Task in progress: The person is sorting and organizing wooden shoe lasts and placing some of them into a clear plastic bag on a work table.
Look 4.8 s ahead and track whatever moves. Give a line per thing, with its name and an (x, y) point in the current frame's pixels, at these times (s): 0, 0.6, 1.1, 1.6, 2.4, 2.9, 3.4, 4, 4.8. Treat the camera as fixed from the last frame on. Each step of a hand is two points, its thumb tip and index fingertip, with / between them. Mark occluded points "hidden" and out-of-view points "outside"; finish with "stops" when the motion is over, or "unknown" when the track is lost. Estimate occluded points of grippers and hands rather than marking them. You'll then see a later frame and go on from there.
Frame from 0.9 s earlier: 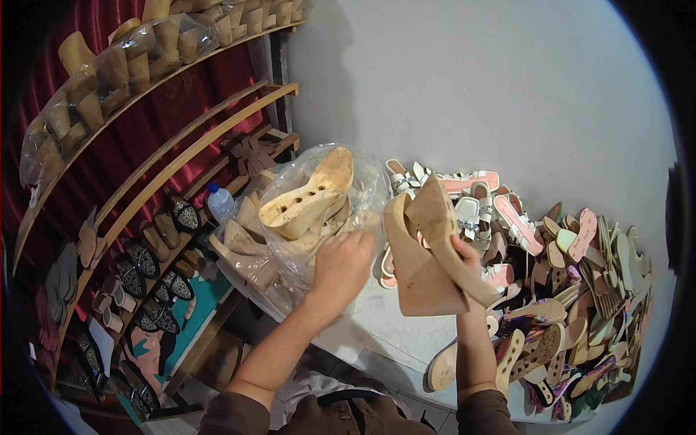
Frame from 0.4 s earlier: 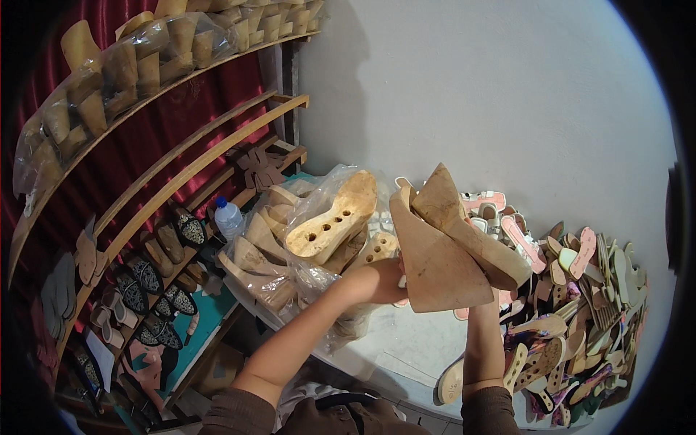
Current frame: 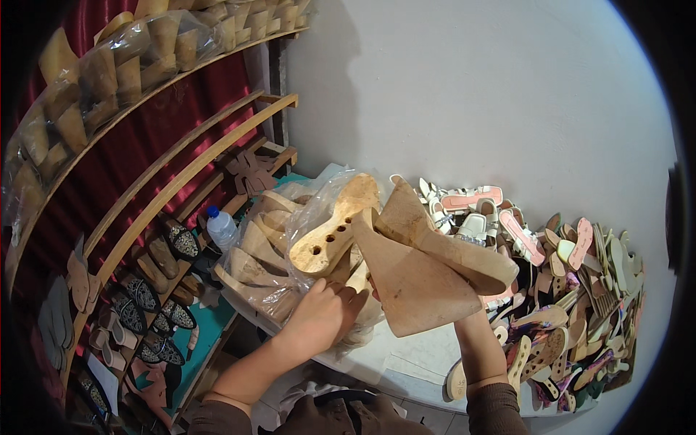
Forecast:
pair of wooden wedge shoe lasts: (426, 261) (414, 270) (396, 268) (395, 262) (382, 252) (401, 251) (374, 264) (371, 265) (399, 254)
clear plastic bag of wooden lasts: (339, 250) (343, 246) (350, 246) (354, 251) (360, 251) (374, 245) (359, 252) (361, 254) (371, 252)
left hand: (353, 318)/(359, 298) (356, 316)/(363, 308) (349, 328)/(356, 321) (347, 330)/(357, 323) (366, 302)/(371, 292) (375, 301)/(376, 281) (305, 261)/(301, 250) (283, 230)/(288, 236) (316, 156)/(321, 159)
right hand: (450, 240)/(430, 236) (433, 251)/(399, 254) (411, 244)/(387, 253) (395, 257)/(385, 255) (429, 224)/(438, 210) (441, 189)/(439, 186) (433, 188)/(429, 191) (428, 239)/(424, 229) (478, 218)/(471, 209)

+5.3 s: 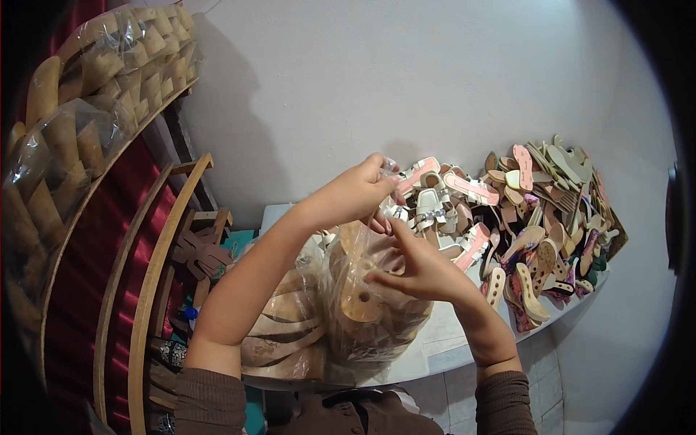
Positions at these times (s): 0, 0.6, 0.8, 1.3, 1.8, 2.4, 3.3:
pair of wooden wedge shoe lasts: (398, 294) (400, 266) (406, 264) (420, 258) (437, 266) (452, 263) (444, 274)
clear plastic bag of wooden lasts: (374, 294) (372, 282) (375, 284) (395, 291) (433, 301) (446, 296) (438, 302)
left hand: (395, 177)/(393, 178) (358, 201)/(361, 209) (350, 196)/(356, 204) (338, 201)/(344, 203) (327, 256)/(330, 248) (357, 257)/(354, 260) (395, 256)/(393, 259)
right hand: (378, 270)/(377, 231) (370, 326)/(368, 300) (393, 320)/(387, 302) (469, 261)/(467, 249) (505, 229)/(497, 223) (522, 274)/(527, 227) (505, 244)/(504, 237)

